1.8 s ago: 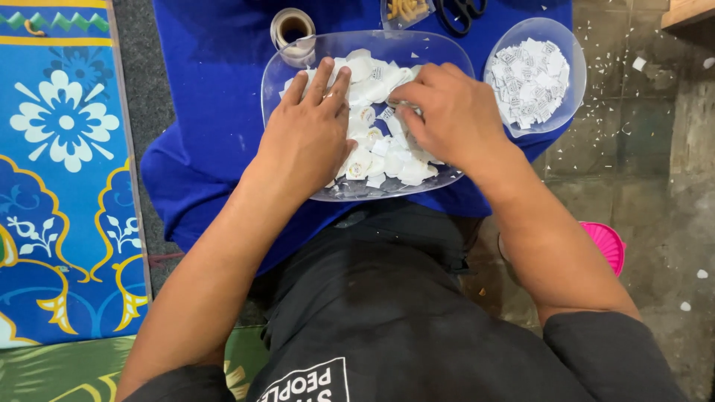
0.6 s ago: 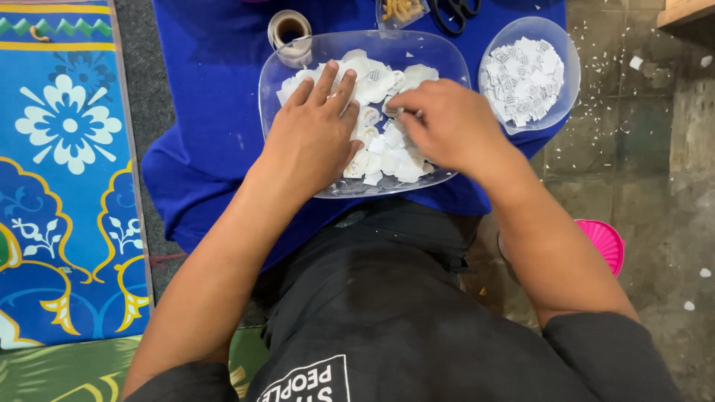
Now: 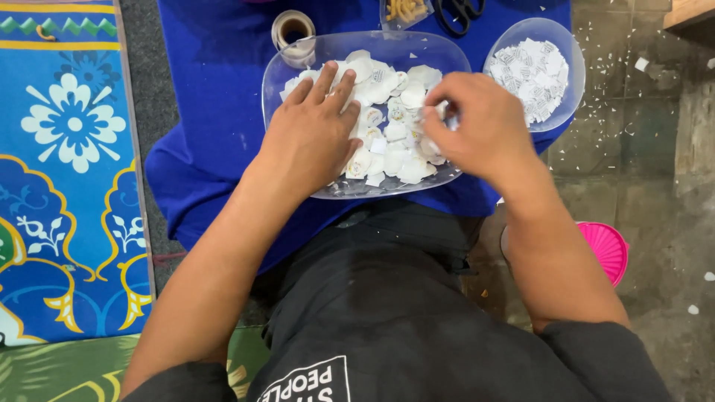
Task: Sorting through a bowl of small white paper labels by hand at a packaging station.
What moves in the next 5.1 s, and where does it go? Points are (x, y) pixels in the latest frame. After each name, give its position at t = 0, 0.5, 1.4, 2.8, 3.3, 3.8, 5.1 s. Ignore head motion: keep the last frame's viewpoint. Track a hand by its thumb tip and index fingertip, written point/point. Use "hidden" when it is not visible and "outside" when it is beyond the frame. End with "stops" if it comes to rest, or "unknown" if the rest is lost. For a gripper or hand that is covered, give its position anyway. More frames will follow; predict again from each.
small white printed paper label: (440, 111) (548, 86) hidden hidden hidden hidden hidden
left hand: (356, 140)/(353, 102) (347, 71)/(363, 85) (415, 94)/(413, 95) (338, 128)/(348, 127) (350, 108)/(362, 96) (372, 126)/(380, 120) (412, 113)/(412, 115)
right hand: (428, 111)/(429, 114) (552, 86)/(548, 81) (429, 109)/(436, 79) (470, 186)/(462, 184) (473, 179)/(466, 175) (473, 180)/(465, 174) (436, 120)/(439, 113)

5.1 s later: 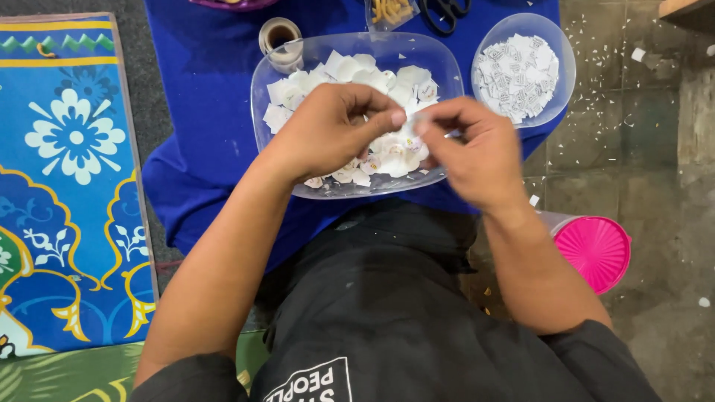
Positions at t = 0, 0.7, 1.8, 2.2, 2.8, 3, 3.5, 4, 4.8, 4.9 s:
small white printed paper label: (413, 121) (529, 81) hidden hidden hidden hidden hidden hidden hidden hidden
small white printed paper label: hidden hidden hidden hidden hidden (446, 128) (550, 80) hidden hidden hidden
left hand: (394, 115)/(395, 116) (321, 127)/(338, 132) (373, 143)/(376, 146) (375, 130)/(380, 124) (393, 118)/(401, 116) (425, 121)/(428, 133) (402, 135)/(427, 113) (369, 151)/(366, 140) (355, 136)/(353, 123) (352, 131)/(351, 119)
right hand: (420, 121)/(423, 113) (527, 87)/(527, 70) (522, 96)/(529, 78) (487, 104)/(480, 95) (458, 127)/(458, 112) (455, 131)/(451, 111) (541, 84)/(557, 61) (492, 103)/(488, 94) (395, 109)/(395, 118) (385, 102)/(395, 109)

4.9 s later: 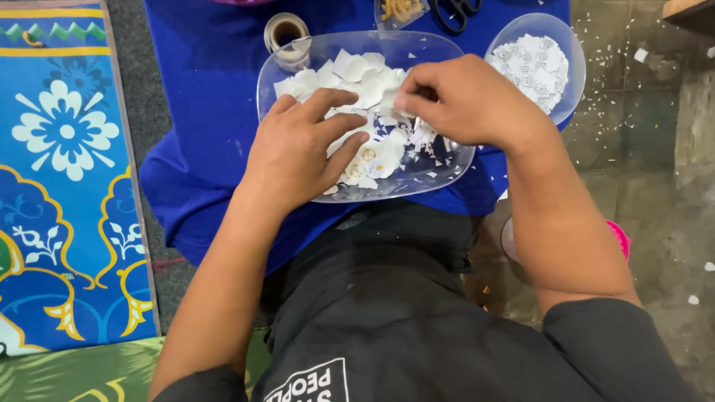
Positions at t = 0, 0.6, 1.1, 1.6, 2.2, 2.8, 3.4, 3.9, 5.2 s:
left hand: (365, 135)/(363, 122) (366, 144)/(359, 124) (367, 149)/(362, 124) (298, 116)/(293, 105) (176, 198)/(184, 209) (199, 145)/(187, 140) (196, 154)/(198, 149) (205, 165)/(186, 152) (262, 313)/(238, 316)
right hand: (397, 104)/(406, 111) (433, 93)/(410, 87) (452, 95)/(418, 89) (378, 151)/(367, 106) (608, 136)/(616, 129) (568, 95)/(565, 87) (575, 93)/(567, 88) (573, 96)/(569, 90) (500, 210)/(512, 228)

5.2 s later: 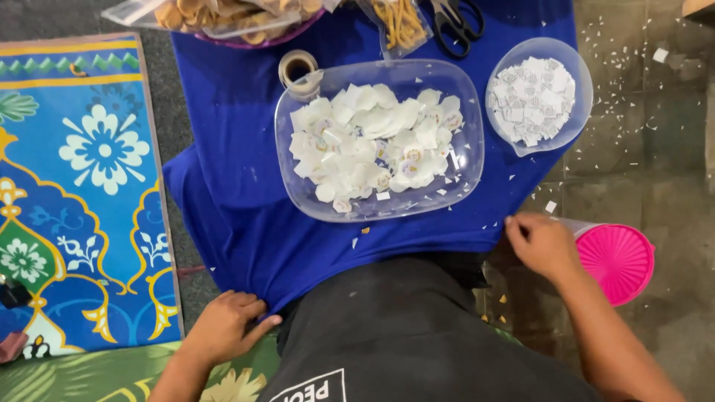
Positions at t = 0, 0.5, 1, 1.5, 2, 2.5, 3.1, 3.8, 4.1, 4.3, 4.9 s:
small white square paper label: hidden hidden hidden hidden (297, 154) (291, 159) (307, 220) hidden hidden hidden hidden
handful of white printed paper labels: hidden hidden hidden hidden hidden hidden hidden (554, 106) (523, 105) (545, 95) (545, 94)
left hand: (278, 321)/(255, 324) (191, 185)/(168, 174) (171, 222)/(161, 221) (317, 214)/(294, 191) (315, 204)/(308, 198) (289, 207)/(273, 188) (285, 208)/(290, 202) (300, 200)/(296, 191) stops
right hand: (509, 222)/(522, 240) (499, 197)/(498, 218) (521, 191)/(506, 214) (336, 180)/(318, 145) (360, 162)/(337, 146) (319, 179)/(308, 171) (313, 224)/(322, 222) (538, 115)/(549, 86) (514, 118)/(520, 89) (534, 97)/(536, 79) (536, 105)/(541, 81)

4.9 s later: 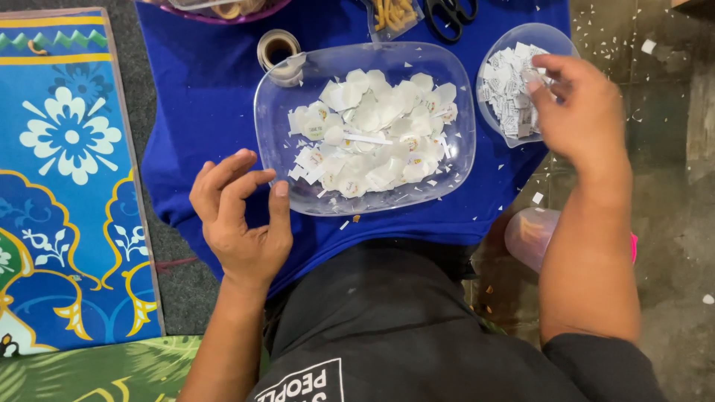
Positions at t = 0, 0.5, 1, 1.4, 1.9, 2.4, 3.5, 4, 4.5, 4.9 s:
small white printed paper label: hidden hidden hidden hidden hidden hidden hidden (403, 129) (539, 85) hidden
left hand: (281, 183)/(270, 177) (305, 177)/(295, 175) (315, 138)/(329, 128) (326, 117)/(338, 100) (318, 121)/(328, 117) (317, 127)/(333, 121) (313, 129)/(331, 122) (358, 148)/(360, 125) (363, 146)/(363, 124) (380, 146)/(394, 122)
right hand: (528, 88)/(533, 62) (508, 85)/(513, 64) (394, 133)/(389, 116) (404, 126)/(398, 84) (399, 143)/(381, 129) (387, 230)/(379, 216) (390, 148)/(400, 135) (405, 131)/(404, 133) (542, 87)/(540, 82) (504, 104)/(494, 91)

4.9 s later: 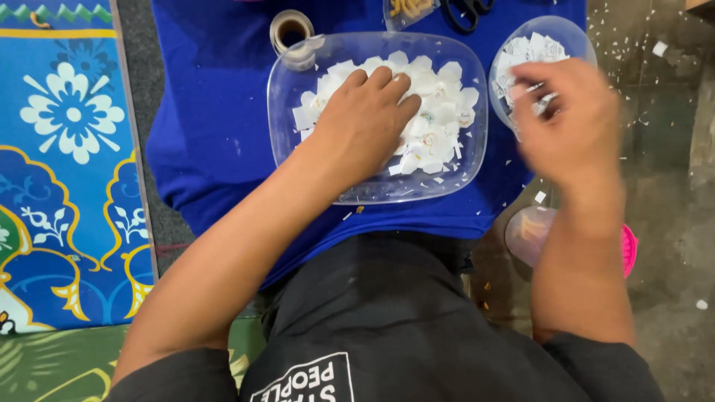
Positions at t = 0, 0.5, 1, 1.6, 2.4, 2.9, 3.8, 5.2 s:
small white printed paper label: hidden hidden (445, 108) (463, 118) (563, 77) hidden hidden hidden
small white printed paper label: hidden hidden hidden hidden hidden hidden (567, 80) (543, 77)
left hand: (388, 130)/(403, 106) (375, 129)/(365, 98) (369, 129)/(362, 99) (336, 108)/(335, 91) (318, 104)/(319, 112) (374, 121)/(370, 99) (291, 114)/(332, 96) (304, 122)/(322, 114)
right hand: (517, 89)/(508, 75) (414, 107)/(422, 107) (450, 111)/(440, 109) (472, 108)/(468, 105) (570, 83)/(566, 76) (454, 116)/(454, 85) (569, 88)/(573, 79) (403, 98)/(396, 84)

